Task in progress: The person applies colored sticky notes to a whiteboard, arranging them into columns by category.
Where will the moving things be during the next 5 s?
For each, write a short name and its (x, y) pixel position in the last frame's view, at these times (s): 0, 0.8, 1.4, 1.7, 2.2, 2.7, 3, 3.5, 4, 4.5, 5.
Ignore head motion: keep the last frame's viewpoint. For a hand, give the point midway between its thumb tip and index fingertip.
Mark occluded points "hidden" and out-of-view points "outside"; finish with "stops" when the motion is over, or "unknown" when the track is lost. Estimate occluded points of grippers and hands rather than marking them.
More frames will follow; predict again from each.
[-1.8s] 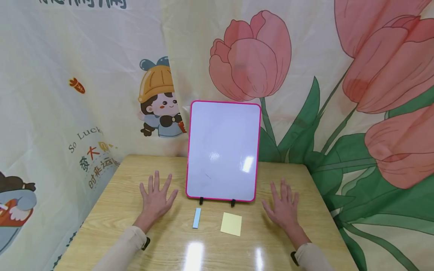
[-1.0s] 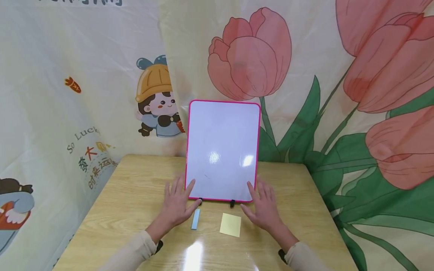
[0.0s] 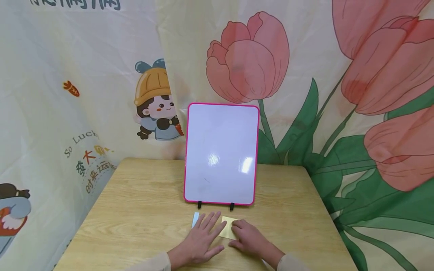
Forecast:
yellow square sticky note: (229, 227) (229, 226) (230, 225) (230, 224) (230, 225) (230, 226) (230, 225) (229, 225) (231, 221) (231, 217) (231, 216)
left hand: (223, 236) (225, 243) (224, 244) (224, 246) (223, 247) (224, 249) (225, 245) (225, 248) (227, 254) stops
right hand: (229, 237) (229, 236) (232, 236) (235, 234) (233, 235) (233, 233) (237, 234) (233, 232) (234, 221) (234, 216) (233, 213)

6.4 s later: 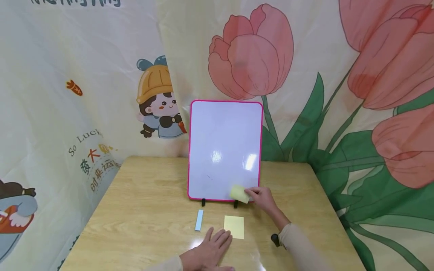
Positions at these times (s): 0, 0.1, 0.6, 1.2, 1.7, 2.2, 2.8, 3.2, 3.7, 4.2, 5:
yellow square sticky note: (239, 193) (239, 191) (232, 179) (224, 151) (211, 136) (205, 138) stops
left hand: (231, 254) (231, 254) (233, 253) (226, 224) (204, 193) (188, 179) (187, 138) (195, 135) stops
right hand: (242, 194) (243, 190) (236, 179) (228, 157) (214, 142) (207, 143) (208, 144) (207, 144) (198, 143) stops

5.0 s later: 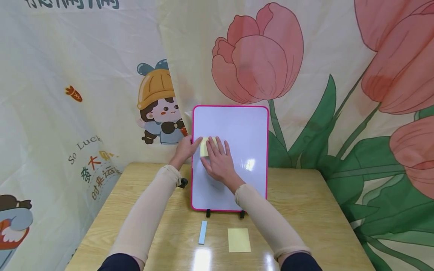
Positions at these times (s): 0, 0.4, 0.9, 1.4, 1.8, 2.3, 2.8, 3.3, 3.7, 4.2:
left hand: (197, 140) (197, 140) (197, 140) (192, 144) (189, 157) (194, 188) (201, 209) (216, 232) (224, 248) (229, 259)

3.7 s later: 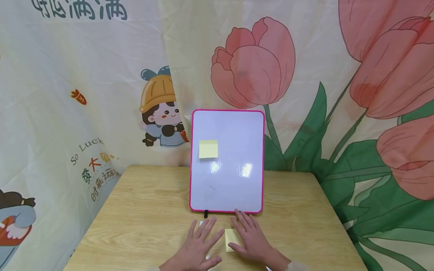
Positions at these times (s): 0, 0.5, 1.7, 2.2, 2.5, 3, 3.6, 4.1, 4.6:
yellow square sticky note: (234, 240) (234, 240) (233, 237) (234, 235) (234, 234) (235, 232) (237, 227) (238, 225) (238, 223)
left hand: (221, 245) (226, 256) (228, 259) (230, 268) (228, 270) (227, 270) stops
right hand: (229, 232) (232, 246) (236, 243) (237, 240) (236, 238) (239, 233) (241, 225) (242, 221) (242, 218)

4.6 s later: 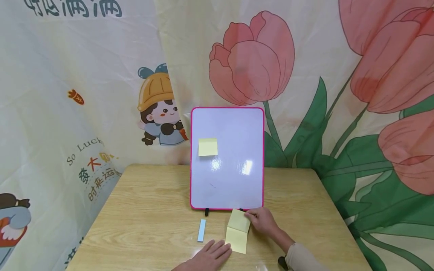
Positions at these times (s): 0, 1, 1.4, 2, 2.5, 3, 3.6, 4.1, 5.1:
yellow square sticky note: (239, 221) (238, 201) (230, 194) (222, 184) (214, 173) (206, 164) (205, 171) (206, 172) (205, 174)
left hand: (228, 265) (228, 263) (229, 264) (228, 251) (200, 212) (194, 209) (186, 203) (187, 176) (194, 163)
right hand: (243, 216) (245, 202) (237, 195) (228, 184) (220, 174) (213, 166) (210, 176) (210, 177) (199, 178)

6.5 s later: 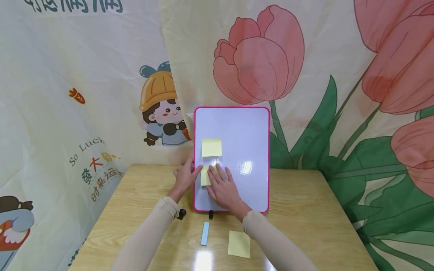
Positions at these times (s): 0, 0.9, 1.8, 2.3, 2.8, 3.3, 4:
left hand: (198, 162) (197, 164) (189, 195) (191, 209) (192, 217) (193, 222) (196, 227)
right hand: (206, 180) (216, 182) (210, 202) (202, 221) (202, 235) (203, 241) (203, 237)

